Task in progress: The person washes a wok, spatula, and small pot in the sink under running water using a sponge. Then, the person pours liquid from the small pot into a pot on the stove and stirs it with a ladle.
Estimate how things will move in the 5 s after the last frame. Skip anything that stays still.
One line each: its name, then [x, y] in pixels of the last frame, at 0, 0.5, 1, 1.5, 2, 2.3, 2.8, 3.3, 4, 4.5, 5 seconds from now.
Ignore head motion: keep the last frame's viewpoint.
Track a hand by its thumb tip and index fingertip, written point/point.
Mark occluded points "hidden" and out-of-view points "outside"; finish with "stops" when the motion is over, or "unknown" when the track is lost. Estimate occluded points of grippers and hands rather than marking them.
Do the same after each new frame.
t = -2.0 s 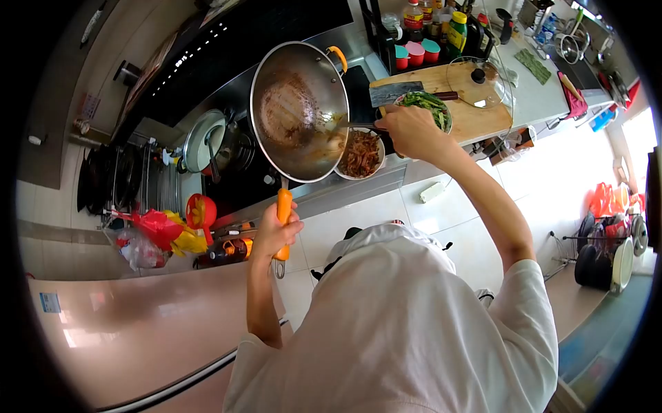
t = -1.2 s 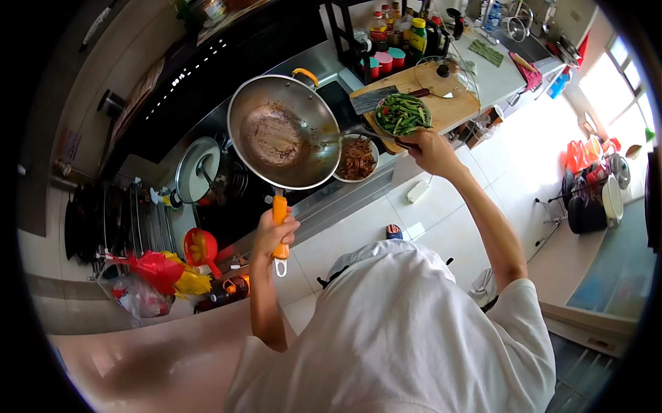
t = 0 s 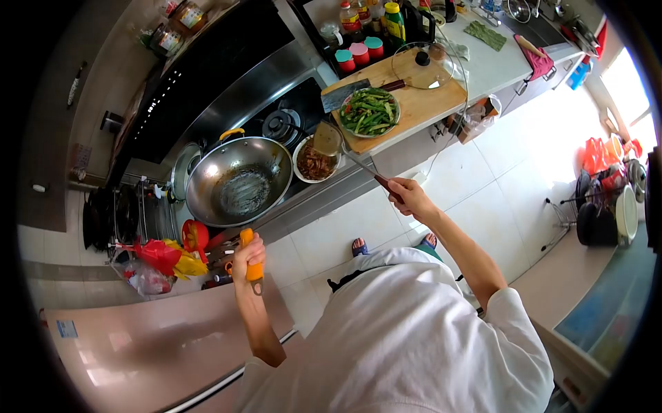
steel wok with orange handles: [239, 182] [407, 102] [569, 106] [585, 84] [544, 36] [528, 33] [520, 48] [522, 43] stops
metal spatula with dark handle: [354, 160] [522, 107] [605, 103] [615, 82] [591, 35] [568, 22] [547, 33] [543, 23] stops
left hand: [257, 243]/[257, 234] [463, 196]/[454, 175] [587, 104]/[583, 106] [602, 79]/[600, 79] [571, 33]/[570, 34] [552, 28]/[550, 29] [535, 48]/[532, 47] [542, 42]/[537, 35] outside outside outside
right hand: [391, 184]/[383, 186] [541, 163]/[521, 164] [616, 138]/[607, 137] [624, 106]/[620, 106] [602, 53]/[598, 55] [578, 36]/[576, 38] [550, 41]/[553, 45] [523, 10]/[517, 8] outside outside outside

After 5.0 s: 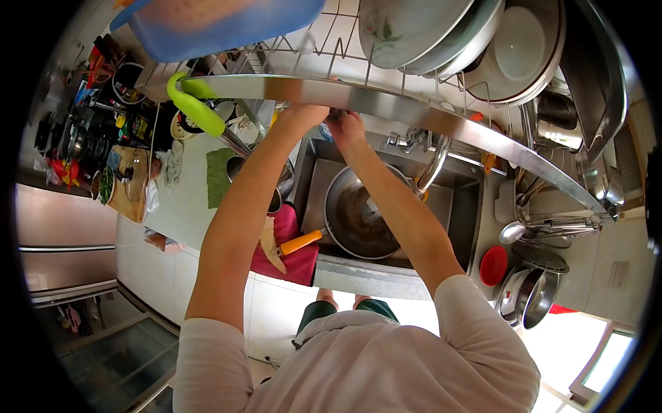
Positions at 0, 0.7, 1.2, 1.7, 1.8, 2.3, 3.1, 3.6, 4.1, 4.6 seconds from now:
metal spatula with dark handle: [372, 210] [372, 210] [372, 210] [405, 232] [406, 232] [382, 231] [358, 230] [354, 226] stops
steel wool scrubber: [336, 115] [362, 182] [389, 209] [377, 203] [376, 203] [378, 205] [370, 202] [379, 202] [368, 215] [380, 219]
left hand: [328, 98]/[334, 84] [374, 144]/[381, 129] [381, 171]/[390, 156] [409, 231]/[401, 235] [410, 227]/[401, 232] [389, 238]/[397, 238] [362, 242]/[368, 245] [355, 237]/[361, 241] [351, 234]/[358, 239] [351, 249]/[346, 236]
right hand: [340, 102]/[338, 97] [363, 177]/[368, 165] [395, 206]/[396, 199] [390, 212]/[380, 202] [389, 208]/[376, 201] [380, 205]/[372, 200] [374, 204]/[367, 196] [383, 203]/[374, 195] [370, 222]/[362, 213] [384, 217]/[379, 212]

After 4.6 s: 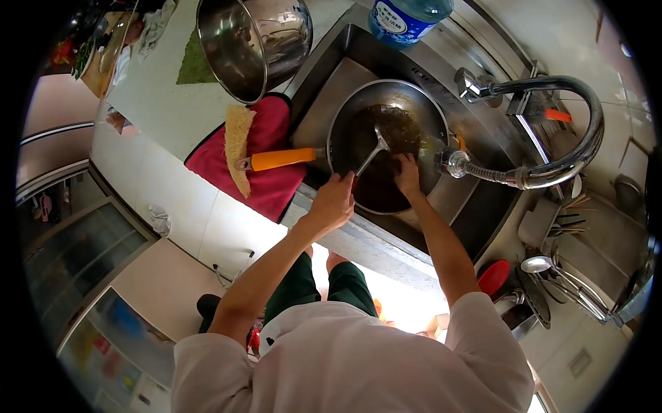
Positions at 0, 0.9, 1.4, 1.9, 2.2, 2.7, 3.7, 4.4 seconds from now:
metal spatula with dark handle: [368, 161] [361, 166] [351, 149] [347, 155] [340, 166] [340, 167] [336, 167] [338, 116]
steel wool scrubber: [397, 164] [385, 138] [379, 134] [394, 150] [380, 145] [377, 131] [357, 151] [362, 171]
left hand: [351, 194]/[351, 173] [337, 185]/[338, 171] [323, 175]/[320, 164] [313, 191]/[308, 177] [309, 204]/[310, 182] [309, 205]/[311, 180] [311, 203]/[311, 181] [304, 155]/[293, 144]
right hand: [403, 164]/[399, 155] [387, 147]/[389, 132] [377, 137]/[380, 125] [394, 155]/[402, 137] [378, 147]/[382, 135] [379, 129]/[377, 119] [360, 154]/[363, 146] [363, 175]/[362, 165]

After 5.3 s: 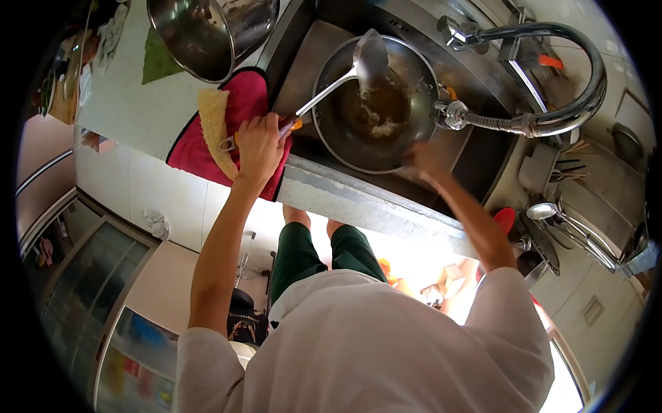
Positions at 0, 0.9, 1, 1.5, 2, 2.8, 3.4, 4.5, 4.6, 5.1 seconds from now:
metal spatula with dark handle: [332, 88] [340, 93] [340, 91] [306, 61] [316, 69] stops
steel wool scrubber: [410, 157] [405, 112] [404, 107] [404, 118] [417, 90] [355, 70] hidden [377, 127] [361, 119] [367, 118]
left hand: [285, 130]/[277, 124] [284, 127]/[278, 117] [281, 127]/[277, 116] [272, 131]/[262, 120] [273, 129]/[265, 121] [273, 128]/[265, 121] [274, 125]/[265, 118] stops
right hand: [406, 163]/[403, 158] [381, 103]/[381, 103] [400, 113]/[398, 114] [401, 123]/[400, 121] [417, 86]/[421, 85] [356, 64]/[352, 67] [374, 63]/[372, 65] [374, 129]/[370, 124] [363, 121]/[360, 119] [364, 122]/[363, 120]

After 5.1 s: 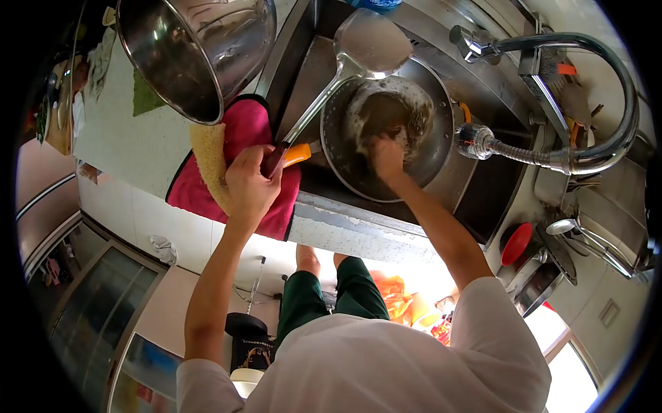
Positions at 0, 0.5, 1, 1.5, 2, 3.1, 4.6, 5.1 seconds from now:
steel wok with orange handles: [387, 129] [387, 130] [388, 129] [388, 129] [388, 131] [391, 128] [428, 171] [476, 192]
metal spatula with dark handle: [327, 94] [326, 92] [328, 89] [327, 91] [328, 95] [330, 99] [361, 200] [378, 278]
steel wool scrubber: [378, 141] [413, 116] [409, 190] [426, 132] [412, 78] [351, 130] [488, 168] [476, 142]
left hand: [283, 159]/[270, 151] [281, 159]/[270, 152] [278, 159]/[271, 153] [280, 160]/[271, 153] [282, 158]/[273, 153] [287, 158]/[276, 154] [354, 250]/[354, 246] [406, 278]/[412, 276]
right hand: [375, 145]/[373, 143] [417, 128]/[411, 121] [406, 199]/[406, 190] [421, 135]/[419, 127] [419, 93]/[413, 80] [352, 139]/[352, 129] [503, 164]/[499, 163] [522, 140]/[520, 137]

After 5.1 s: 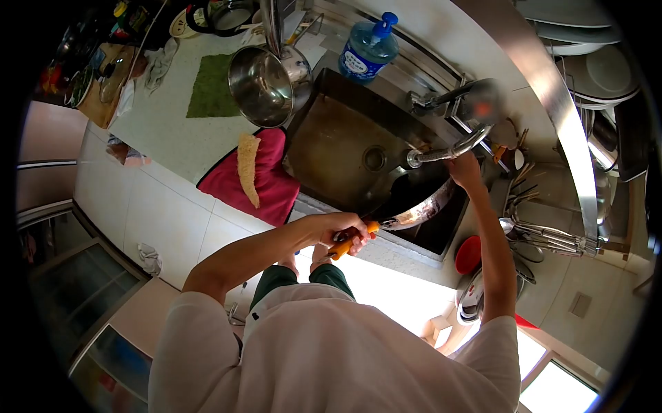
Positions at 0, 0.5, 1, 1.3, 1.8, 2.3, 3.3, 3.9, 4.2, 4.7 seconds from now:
steel wok with orange handles: [419, 198] [376, 176] [367, 166] stops
metal spatula with dark handle: [349, 237] [342, 191] [335, 174] [356, 174] [363, 192] [370, 188] [360, 178] [356, 186] [367, 176] [383, 166]
steel wool scrubber: [419, 166] [411, 150] [402, 136] [411, 176] [379, 162] [375, 164] [367, 164] [372, 150] [394, 172] [393, 183]
left hand: [367, 236]/[371, 239] [329, 221]/[325, 218] [304, 195]/[307, 181] [337, 203]/[326, 192] [352, 215]/[340, 210] [370, 195]/[363, 193] [360, 203]/[358, 191] [338, 211]/[340, 197] [350, 201]/[350, 194] [386, 164]/[386, 169]
right hand: [449, 160]/[448, 158] [417, 137]/[417, 117] [407, 129]/[403, 120] [420, 164]/[413, 161] [376, 161]/[383, 151] [374, 160]/[378, 148] [376, 155]/[375, 153] [372, 157]/[378, 148] [393, 157]/[392, 155] [403, 181]/[403, 173]

